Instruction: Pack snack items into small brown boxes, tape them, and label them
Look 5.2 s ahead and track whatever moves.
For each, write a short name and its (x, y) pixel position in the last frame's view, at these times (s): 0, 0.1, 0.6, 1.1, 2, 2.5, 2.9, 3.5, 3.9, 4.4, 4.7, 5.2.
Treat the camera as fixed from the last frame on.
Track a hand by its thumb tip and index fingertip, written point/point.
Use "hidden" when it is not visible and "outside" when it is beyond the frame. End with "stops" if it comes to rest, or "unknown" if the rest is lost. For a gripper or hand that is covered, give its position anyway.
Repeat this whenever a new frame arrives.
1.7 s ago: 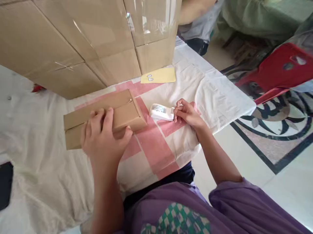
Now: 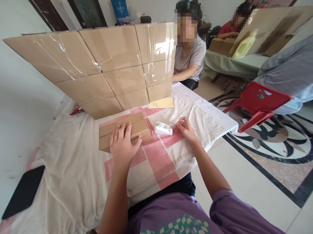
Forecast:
white tape dispenser: (164, 129) (164, 130) (163, 128) (178, 111) (183, 111) stops
piece of clear tape: hidden hidden hidden hidden (142, 110) (115, 123) (119, 127) (121, 128) stops
left hand: (137, 136)/(131, 124) (137, 136)/(131, 124) (137, 136)/(131, 125) (137, 136)/(131, 124) (136, 132)/(132, 124) (135, 133)/(130, 127) (136, 134)/(128, 131) (119, 137)/(121, 131) (120, 136)/(122, 129) stops
right hand: (177, 125)/(180, 123) (173, 126)/(178, 119) (165, 130)/(169, 117) (180, 110)/(190, 105) (143, 113)/(150, 109) (122, 122)/(120, 120) (128, 124)/(124, 125) (127, 125)/(126, 127) (128, 124)/(125, 128) (125, 125)/(121, 127) (122, 123)/(121, 120) (123, 121)/(122, 121)

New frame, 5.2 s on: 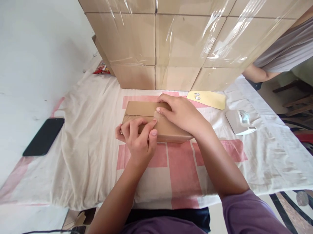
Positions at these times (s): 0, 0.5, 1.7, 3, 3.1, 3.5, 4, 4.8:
small brown cardboard box: (156, 122) (154, 120) (154, 121) (152, 120) (153, 121) (153, 121) (149, 125) (284, 119)
small white label sticker: (198, 98) (198, 98) (206, 99) (180, 128) (180, 129) (179, 129) (178, 137) hidden
left hand: (153, 128)/(156, 122) (161, 131)/(166, 121) (141, 128)/(137, 116) (136, 126)/(138, 116) (138, 125)/(141, 114) (138, 126)/(138, 119) (129, 123)/(122, 109) (293, 96)/(294, 85)
right hand: (160, 108)/(158, 107) (164, 101)/(161, 106) (208, 94)/(209, 96) (185, 121)/(182, 115) (186, 120)/(182, 116) (184, 129)/(180, 117) (182, 143)/(182, 126) (304, 142)/(311, 135)

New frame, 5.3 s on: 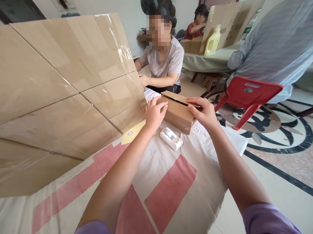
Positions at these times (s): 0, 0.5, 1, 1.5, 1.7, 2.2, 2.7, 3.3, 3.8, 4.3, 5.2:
small brown cardboard box: (179, 110) (180, 111) (180, 112) (181, 111) (181, 111) (165, 102) (163, 99) stops
left hand: (166, 105)/(168, 103) (167, 103)/(176, 95) (166, 105)/(178, 101) (170, 109)/(177, 105) (170, 107)/(177, 105) (112, 177)/(120, 164) outside outside outside outside (13, 183)/(16, 178)
right hand: (188, 105)/(186, 102) (195, 105)/(188, 104) (195, 105)/(188, 104) (189, 116)/(191, 105) (183, 129)/(191, 110) (165, 114)/(173, 98) (85, 164)/(74, 146) outside outside/(14, 160) (5, 183)/(12, 164) (14, 181)/(4, 170)

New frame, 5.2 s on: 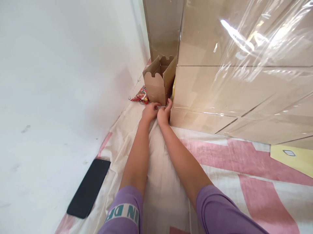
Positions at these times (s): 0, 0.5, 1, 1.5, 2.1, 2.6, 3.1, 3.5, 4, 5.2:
small white label sticker: hidden hidden (158, 103) (155, 107) hidden hidden (195, 138) (202, 140) (311, 165) (309, 165)
left hand: (159, 108)/(161, 106) (161, 110)/(163, 110) (158, 104)/(157, 106) (153, 108)/(151, 108) (149, 104)/(148, 106) (165, 108)/(163, 108) (191, 141)/(187, 142) (195, 145)/(193, 147) (166, 124)/(157, 125) (146, 94)/(138, 92)
right hand: (162, 108)/(163, 97) (162, 108)/(162, 98) (161, 106)/(162, 99) (156, 108)/(154, 106) (210, 156)/(208, 155) (244, 178)/(246, 176) (192, 144)/(194, 146) (199, 145)/(202, 151) (309, 162)/outside (150, 80)/(151, 78)

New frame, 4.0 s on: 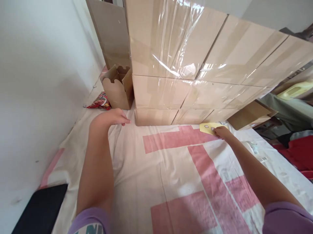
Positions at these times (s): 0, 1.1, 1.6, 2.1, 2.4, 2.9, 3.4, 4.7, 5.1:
small brown cardboard box: (118, 88) (116, 86) (106, 97) (241, 180) (245, 169) (254, 187) (267, 192) (257, 189) (258, 197)
red snack packet: (99, 102) (103, 99) (129, 126) (164, 161) (192, 190) (184, 212) hidden (262, 175) (206, 170)
left hand: (132, 123)/(123, 126) (106, 99)/(96, 98) unknown
right hand: (212, 128)/(216, 130) (109, 85)/(110, 84) (105, 118)/(108, 117) (279, 186)/(277, 183) (282, 180)/(263, 174) (280, 186)/(252, 173) (282, 207)/(267, 185) (276, 191)/(262, 177) (269, 198)/(274, 189)

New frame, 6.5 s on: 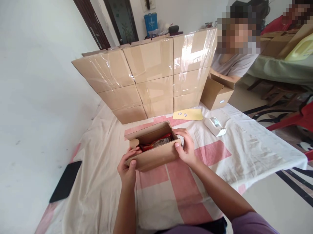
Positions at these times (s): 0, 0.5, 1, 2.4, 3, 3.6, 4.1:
left hand: (135, 158)/(136, 153) (133, 157)/(127, 148) (133, 157)/(122, 148) (160, 156)/(150, 140) (164, 157)/(156, 141) (164, 157)/(156, 142) (161, 156)/(155, 143)
right hand: (176, 142)/(174, 133) (178, 141)/(169, 138) (176, 138)/(171, 133) (172, 137)/(166, 139) (225, 122)/(222, 124) (215, 120)/(217, 122) (215, 123)/(221, 123)

